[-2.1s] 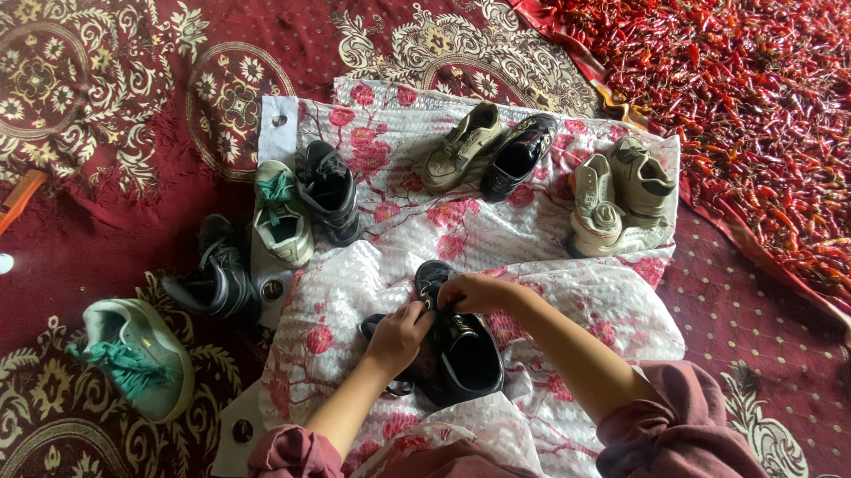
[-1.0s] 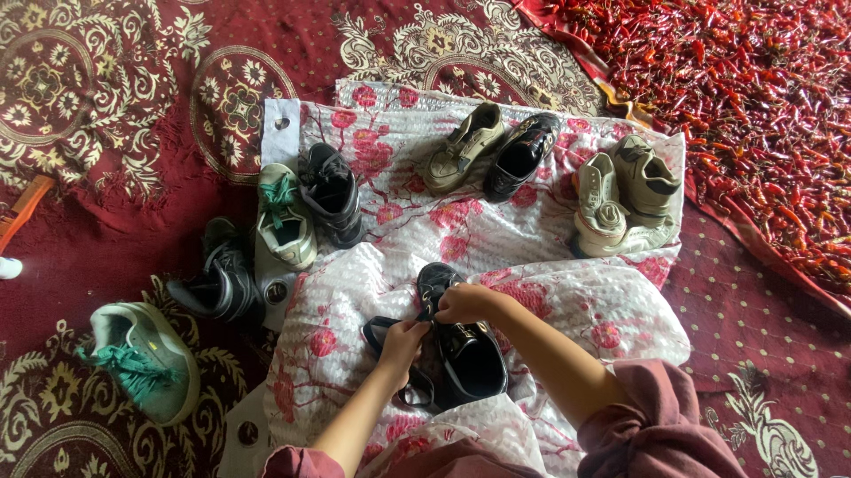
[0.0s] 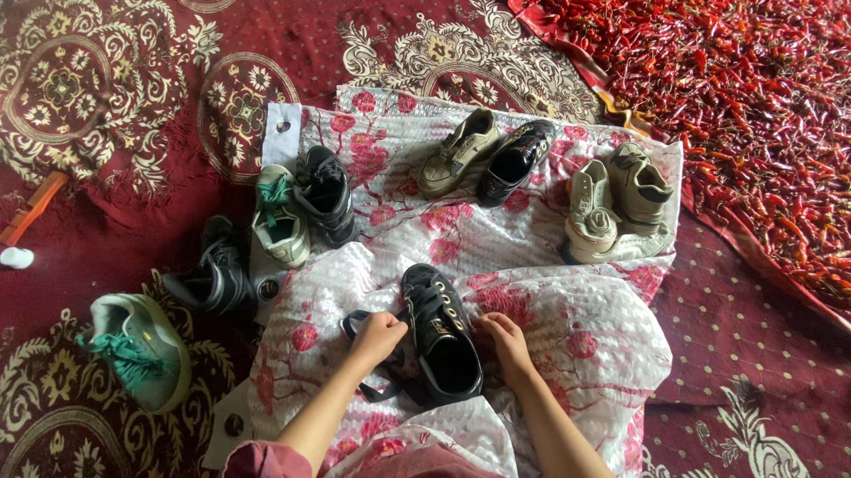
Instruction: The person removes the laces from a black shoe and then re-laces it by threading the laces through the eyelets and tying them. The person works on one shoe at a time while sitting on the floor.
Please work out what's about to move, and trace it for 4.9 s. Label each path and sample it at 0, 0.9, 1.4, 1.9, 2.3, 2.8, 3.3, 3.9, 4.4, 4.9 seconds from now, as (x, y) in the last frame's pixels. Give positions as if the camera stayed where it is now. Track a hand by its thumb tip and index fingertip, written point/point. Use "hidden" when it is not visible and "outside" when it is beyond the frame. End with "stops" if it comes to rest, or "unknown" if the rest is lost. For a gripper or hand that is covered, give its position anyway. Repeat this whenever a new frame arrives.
black sneaker with gold eyelets: (441, 333) (441, 333) (441, 333) (441, 333) (441, 333) (441, 333) (441, 333) (441, 333) (460, 334) (454, 333)
flat black shoelace: (399, 323) (393, 310) (446, 304) (497, 312) (545, 319) (517, 323) (486, 320) (459, 305) (450, 300) (456, 306)
left hand: (404, 326)/(398, 335) (389, 292)/(390, 304) (476, 333)/(465, 340) (471, 329)/(475, 309) (512, 312)/(508, 315) (469, 310)/(463, 320) (428, 317)/(421, 328) (463, 312)/(468, 307) (439, 295)/(433, 297) (449, 303)/(444, 303)
right hand: (485, 320)/(479, 322) (491, 314)/(485, 308) (472, 309)/(456, 317) (557, 320)/(551, 336) (587, 350)/(580, 333) (586, 328)/(577, 341) (544, 318)/(539, 303) (472, 316)/(469, 300) (463, 312)/(473, 305) (468, 316)/(467, 307)

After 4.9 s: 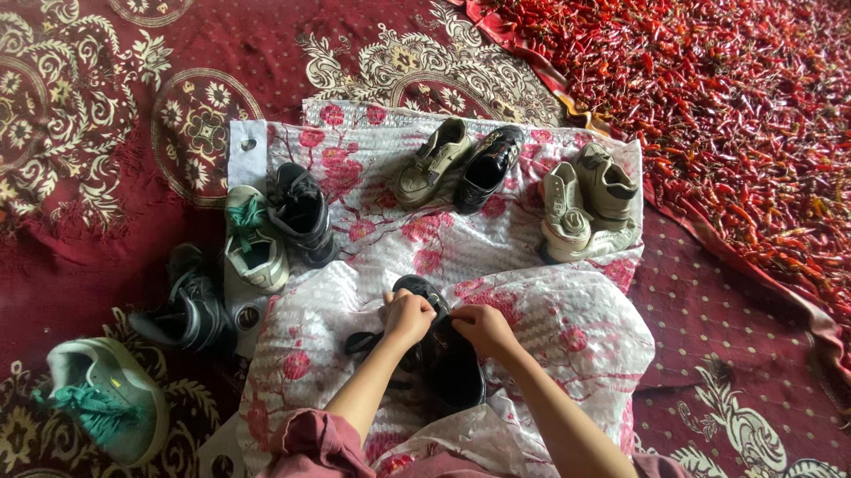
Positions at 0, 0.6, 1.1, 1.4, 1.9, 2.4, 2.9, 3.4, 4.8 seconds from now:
flat black shoelace: (443, 316) (443, 317) (448, 315) (469, 307) (453, 314) (496, 311) (470, 319) (456, 318) (483, 309)
left hand: (435, 313)/(430, 314) (439, 320)/(436, 320) (442, 315)/(439, 314) (417, 320)/(406, 311) (401, 341)/(391, 333) (401, 347)/(394, 347) (403, 339)/(402, 350) (412, 338)/(410, 347) (393, 342)/(399, 342)
right hand: (456, 325)/(453, 316) (452, 319)/(452, 315) (456, 314)/(458, 311) (518, 295)/(522, 296) (462, 317)/(461, 308) (552, 306)/(553, 302) (476, 315)/(479, 315) (464, 321)/(467, 316) (522, 312)/(515, 297)

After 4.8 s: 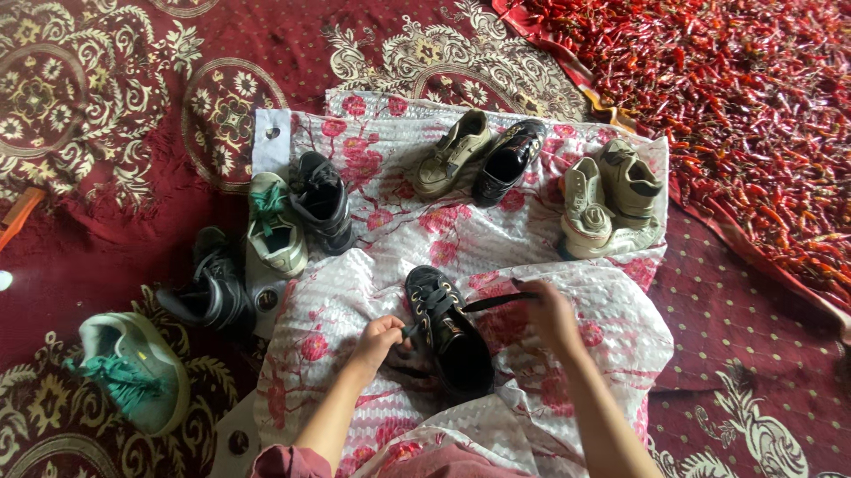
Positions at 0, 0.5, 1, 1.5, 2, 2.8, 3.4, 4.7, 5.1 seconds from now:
flat black shoelace: (489, 303) (530, 292) (468, 307) (426, 331) (426, 332) (413, 340) (404, 357) (412, 328) (409, 341)
left hand: (400, 333)/(406, 333) (404, 329)/(404, 313) (417, 330)/(412, 328) (422, 337)/(421, 334) (421, 342)/(428, 337) (407, 347)/(411, 361) (405, 339)/(400, 332) (410, 334)/(403, 326) (401, 315)/(401, 321)
right hand: (529, 307)/(522, 292) (650, 286)/(649, 257) (484, 312)/(477, 305) (442, 338)/(446, 338) (433, 336)/(433, 334) (396, 390)/(387, 376) (423, 372)/(420, 367) (504, 315)/(495, 313) (501, 323)/(492, 321)

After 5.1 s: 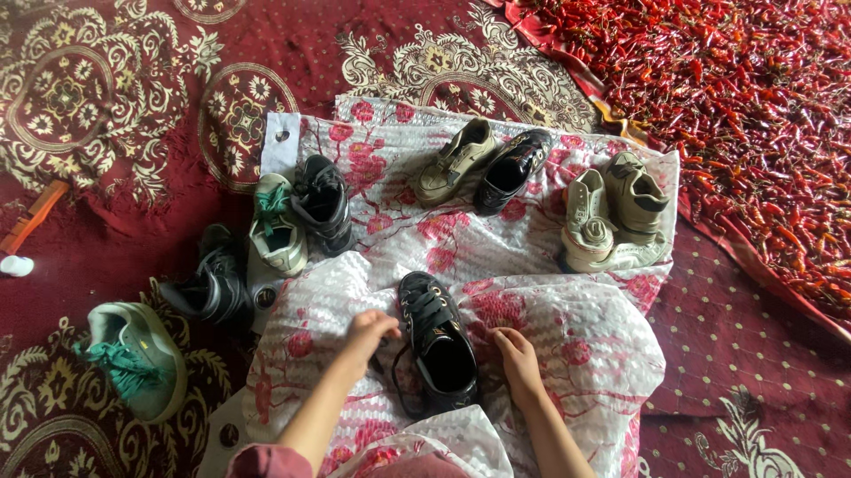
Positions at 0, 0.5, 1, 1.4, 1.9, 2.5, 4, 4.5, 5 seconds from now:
flat black shoelace: (403, 345) (451, 314) (503, 321) (527, 329) (535, 323) (467, 310) (466, 325) (510, 318) (527, 328)
left hand: (396, 319)/(397, 325) (458, 305)/(465, 299) (446, 313)/(455, 296) (493, 344)/(491, 333) (525, 336)/(517, 327) (461, 314)/(463, 313) (460, 326)/(457, 330) (393, 322)/(389, 311) (419, 348)/(417, 352)
right hand: (498, 333)/(488, 331) (453, 338)/(450, 318) (556, 325)/(543, 320) (594, 339)/(582, 330) (573, 346)/(561, 322) (477, 321)/(475, 314) (475, 331)/(472, 319) (573, 331)/(578, 314) (478, 320)/(475, 339)

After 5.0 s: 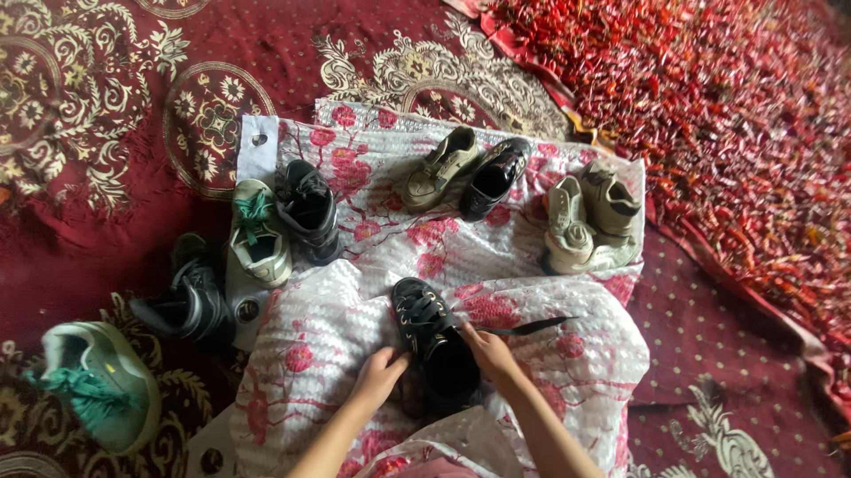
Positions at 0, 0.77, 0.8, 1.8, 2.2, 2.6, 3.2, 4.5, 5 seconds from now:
flat black shoelace: (512, 329) (480, 321) (479, 322) (431, 335) (429, 339) (427, 335) (433, 334) (442, 342) (435, 353)
left hand: (406, 353)/(403, 357) (385, 346)/(382, 362) (384, 347)/(381, 362) (435, 265)/(438, 248) (425, 353)/(433, 335) (419, 334)/(413, 335) (422, 338)/(419, 333) (431, 332)/(438, 316) (433, 330)/(430, 326)
right hand: (464, 323)/(460, 342) (503, 314)/(500, 315) (503, 313)/(501, 315) (420, 345)/(425, 360) (429, 345)/(430, 357) (440, 354)/(439, 343) (441, 350)/(442, 342) (443, 336)/(438, 334) (456, 368)/(442, 355)

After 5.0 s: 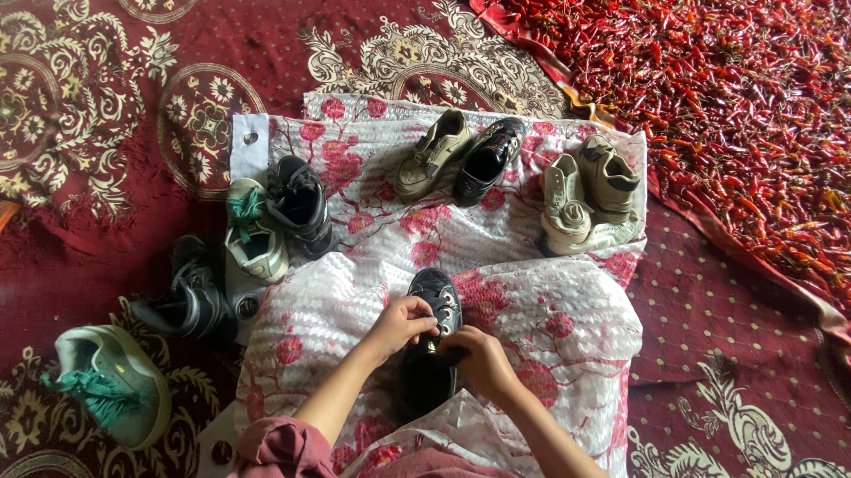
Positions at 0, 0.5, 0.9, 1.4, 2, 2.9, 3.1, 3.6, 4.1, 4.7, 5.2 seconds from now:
black sneaker with gold eyelets: (431, 343) (429, 341) (429, 344) (431, 342) (430, 342) (431, 342) (427, 341) (435, 342) (422, 333) (364, 185) (351, 195)
flat black shoelace: (439, 345) (437, 323) (443, 319) (437, 324) (437, 327) (438, 329) (432, 330) (439, 330) (429, 313) (362, 172) (348, 183)
left hand: (435, 323)/(432, 319) (434, 326)/(431, 322) (435, 328)/(431, 326) (433, 331)/(432, 325) (433, 329)/(430, 327) (432, 329)/(429, 327) (419, 327)/(416, 326) (422, 361)/(399, 338) (400, 341)/(393, 336) (356, 291)/(349, 295) (358, 296)/(351, 298)
right hand: (459, 361)/(444, 347) (443, 323)/(454, 310) (443, 340)/(442, 329) (438, 340)/(439, 325) (442, 340)/(447, 328) (442, 342)/(448, 334) (449, 348)/(461, 347) (449, 373)/(474, 365) (447, 355)/(468, 334) (395, 195)/(399, 184) (465, 190)/(476, 176)

